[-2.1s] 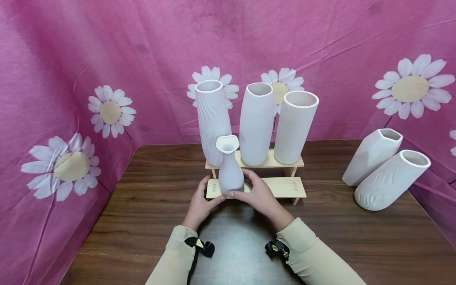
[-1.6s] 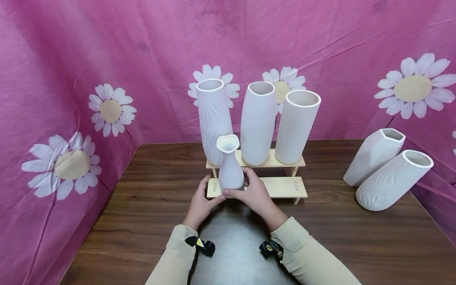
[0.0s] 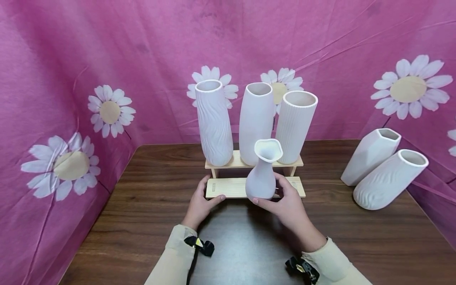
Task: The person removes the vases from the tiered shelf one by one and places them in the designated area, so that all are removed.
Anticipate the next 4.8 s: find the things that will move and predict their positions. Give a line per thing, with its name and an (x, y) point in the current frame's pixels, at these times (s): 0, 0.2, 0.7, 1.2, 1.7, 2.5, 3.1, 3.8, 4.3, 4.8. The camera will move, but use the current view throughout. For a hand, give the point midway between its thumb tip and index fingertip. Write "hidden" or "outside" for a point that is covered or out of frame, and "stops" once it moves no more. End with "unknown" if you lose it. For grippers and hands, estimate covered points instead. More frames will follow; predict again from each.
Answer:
white bulbous vase with flared rim: (263, 173) (268, 174) (281, 178) (294, 181) (306, 182) (322, 183) (339, 184) (353, 190) (362, 192) (367, 196)
right hand: (265, 187) (270, 187) (282, 192) (294, 194) (306, 195) (321, 197) (337, 198) (350, 203) (358, 206) (363, 210)

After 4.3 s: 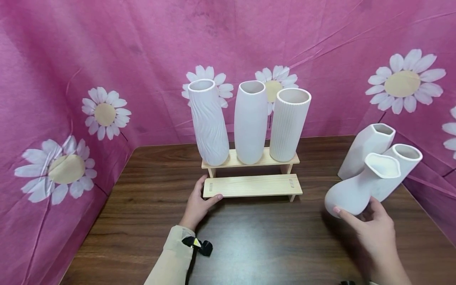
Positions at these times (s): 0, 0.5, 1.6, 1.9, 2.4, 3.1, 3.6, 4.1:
white bulbous vase with flared rim: (358, 188) (363, 192) (370, 195) (370, 196) (371, 196) (385, 202) (394, 204) (398, 205)
right hand: (355, 202) (359, 206) (365, 209) (367, 210) (369, 209) (382, 213) (391, 215) (392, 216)

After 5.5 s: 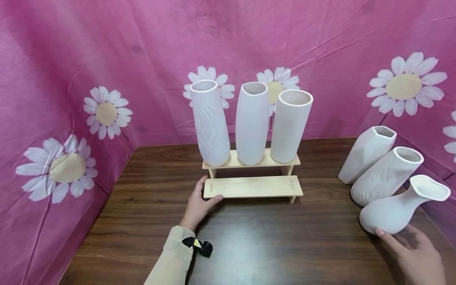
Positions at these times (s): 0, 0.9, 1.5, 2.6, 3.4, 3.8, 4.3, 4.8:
right hand: (400, 229) (396, 239) (368, 232) (317, 184) (301, 150) (295, 143) (293, 142) (298, 146)

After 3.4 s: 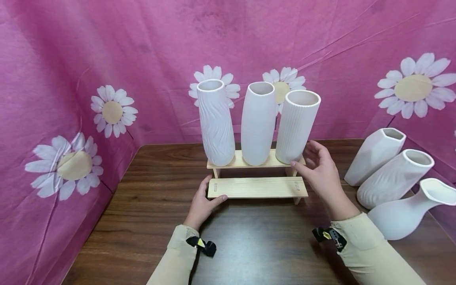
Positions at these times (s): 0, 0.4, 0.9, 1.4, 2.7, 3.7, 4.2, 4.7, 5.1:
white ribbed cylindrical vase: (296, 129) (296, 129) (297, 130) (303, 133) (335, 135) (332, 145) (327, 149) (325, 153) (325, 154)
right hand: (307, 151) (301, 144) (299, 143) (304, 146) (330, 150) (331, 158) (329, 161) (327, 164) (327, 166)

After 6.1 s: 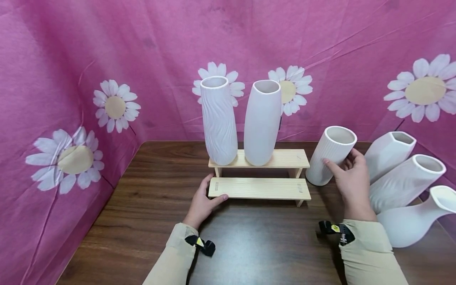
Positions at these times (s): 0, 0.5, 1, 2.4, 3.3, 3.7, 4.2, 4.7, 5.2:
tall smooth white barrel-shaped vase: (263, 124) (263, 124) (263, 124) (263, 124) (276, 130) (288, 136) (308, 143) (328, 150) (343, 156)
right hand: (345, 152) (362, 143) (338, 142) (267, 140) (278, 146) (290, 153) (306, 161) (324, 169) (339, 174)

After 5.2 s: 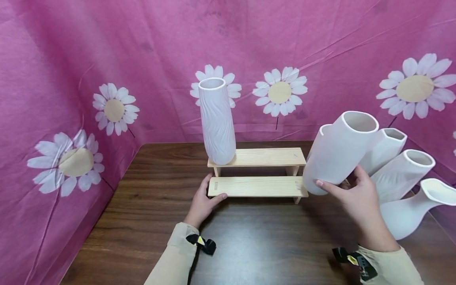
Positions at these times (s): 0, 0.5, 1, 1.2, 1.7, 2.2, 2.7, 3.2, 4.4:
tall smooth white barrel-shaped vase: (338, 154) (343, 159) (341, 168) (340, 171) (343, 171) (342, 171) stops
right hand: (334, 170) (340, 174) (341, 182) (341, 184) (344, 184) (343, 184) (341, 184) (341, 183) (371, 168)

